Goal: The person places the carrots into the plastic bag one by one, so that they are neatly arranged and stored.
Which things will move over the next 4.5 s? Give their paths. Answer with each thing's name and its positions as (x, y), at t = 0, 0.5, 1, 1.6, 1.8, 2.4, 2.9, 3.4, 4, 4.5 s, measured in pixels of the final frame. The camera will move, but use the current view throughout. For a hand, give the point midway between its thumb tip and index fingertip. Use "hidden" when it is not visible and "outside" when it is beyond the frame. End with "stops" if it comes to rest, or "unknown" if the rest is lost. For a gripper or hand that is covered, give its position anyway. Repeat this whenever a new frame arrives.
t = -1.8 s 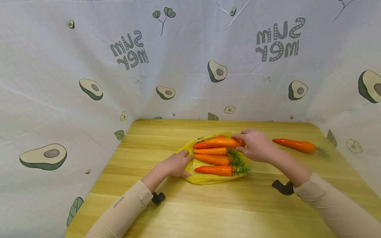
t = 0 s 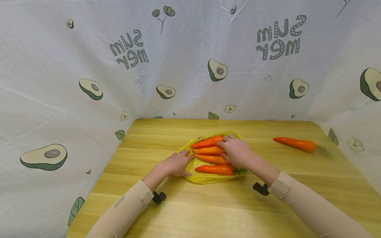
right hand: (227, 151) (227, 150) (236, 143) (261, 137) (269, 136) (286, 136) (298, 139) (305, 141) (309, 144) (312, 144)

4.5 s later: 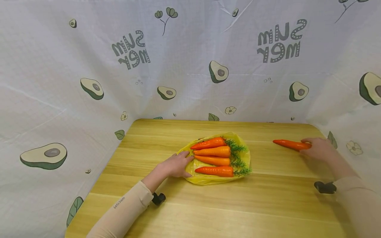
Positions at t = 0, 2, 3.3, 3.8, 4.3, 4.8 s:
orange carrot with green top: (295, 145) (286, 141) (273, 140) (263, 139) (254, 143) (240, 148)
right hand: (311, 147) (300, 144) (281, 141) (273, 142) (262, 145) (251, 151)

